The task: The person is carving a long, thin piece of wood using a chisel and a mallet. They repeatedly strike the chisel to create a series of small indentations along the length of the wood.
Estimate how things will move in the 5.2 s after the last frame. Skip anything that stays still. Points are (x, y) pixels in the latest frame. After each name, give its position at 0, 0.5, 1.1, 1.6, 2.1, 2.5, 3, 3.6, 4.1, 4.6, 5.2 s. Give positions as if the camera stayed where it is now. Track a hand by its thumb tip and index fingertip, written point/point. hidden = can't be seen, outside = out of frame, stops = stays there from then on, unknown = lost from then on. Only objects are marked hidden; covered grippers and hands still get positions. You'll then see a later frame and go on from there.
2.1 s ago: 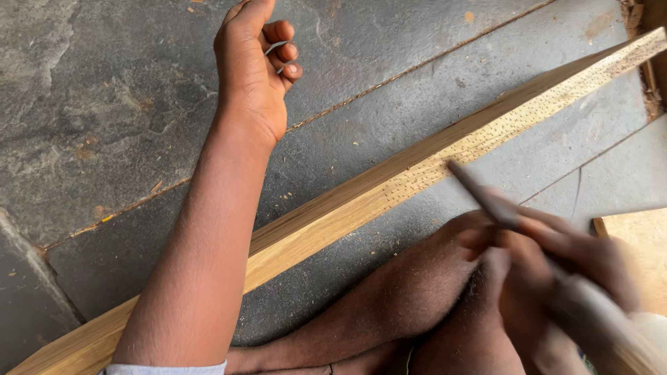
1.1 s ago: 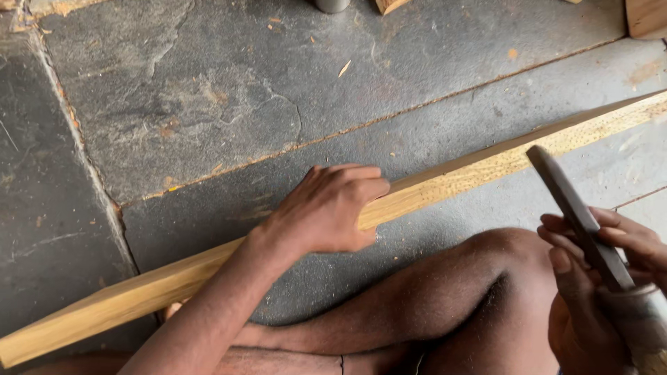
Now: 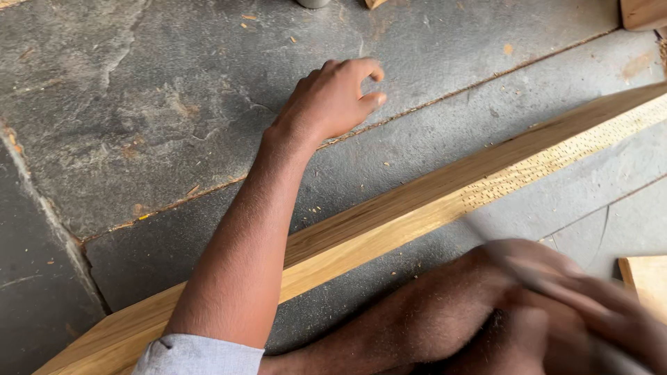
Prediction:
wooden-handled chisel: (604, 339) (540, 324) (600, 336) (655, 363) (562, 339) (584, 357) (527, 331) (629, 357) (551, 330) (536, 314) (624, 345)
left hand: (378, 101)/(372, 79) (373, 116)/(361, 87) (373, 116)/(360, 89) (372, 116)/(359, 89) (372, 116)/(359, 88) (369, 116)/(357, 88) (370, 116)/(357, 88) (368, 114)/(357, 85) (370, 118)/(357, 89) stops
right hand: (512, 277)/(535, 276) (492, 269)/(505, 268) (515, 268)/(521, 262) (524, 277)/(534, 274) (500, 274)/(506, 276) (502, 276)/(510, 279) (486, 275)/(485, 287) (540, 287)/(534, 262) (509, 273)/(510, 268) (494, 259)/(503, 252) (519, 268)/(531, 264)

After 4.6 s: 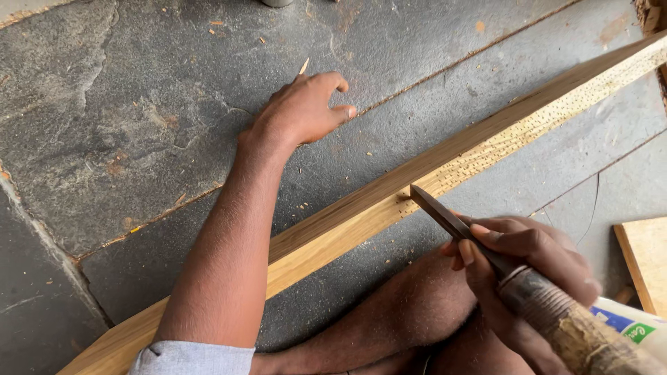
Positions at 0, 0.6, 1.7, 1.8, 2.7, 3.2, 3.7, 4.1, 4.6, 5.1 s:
wooden-handled chisel: (521, 286) (607, 309) (596, 310) (634, 334) (539, 279) (588, 289) (610, 311) (597, 297) (539, 266) (597, 298)
right hand: (478, 237)/(486, 228) (503, 243)/(514, 238) (507, 262)/(517, 240) (492, 265)/(503, 239) (490, 236)/(486, 230) (492, 238)/(497, 220) (503, 253)/(494, 236) (503, 234)/(504, 224) (491, 229)/(491, 215) (519, 254)/(512, 229)

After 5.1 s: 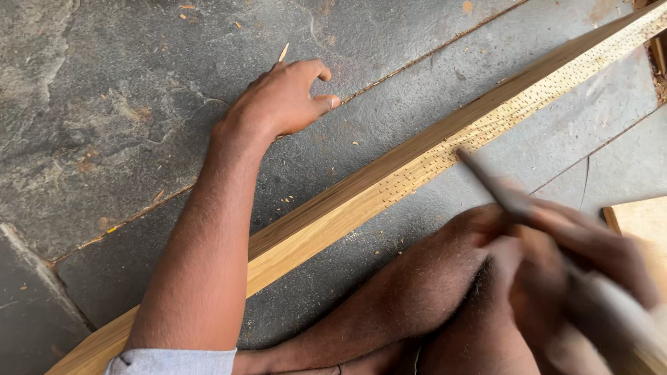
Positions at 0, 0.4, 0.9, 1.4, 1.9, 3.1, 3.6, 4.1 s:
long wooden plank: (362, 199) (362, 199) (362, 199) (362, 199) (362, 199) (362, 199) (362, 199) (399, 245)
wooden-handled chisel: (589, 290) (619, 301) (622, 296) (540, 257) (542, 252) (562, 274) (524, 277) (531, 306)
left hand: (336, 100)/(321, 72) (335, 100)/(322, 73) (337, 101)/(324, 73) (337, 100)/(324, 71) (336, 100)/(322, 72) (335, 98)/(321, 69) (403, 156)/(397, 86) (390, 161)/(392, 156)
right hand: (509, 246)/(502, 220) (540, 239)/(539, 225) (489, 223)/(496, 211) (482, 212)/(487, 205) (509, 217)/(503, 208) (512, 232)/(511, 224) (503, 237)/(502, 227) (503, 252)/(507, 244)

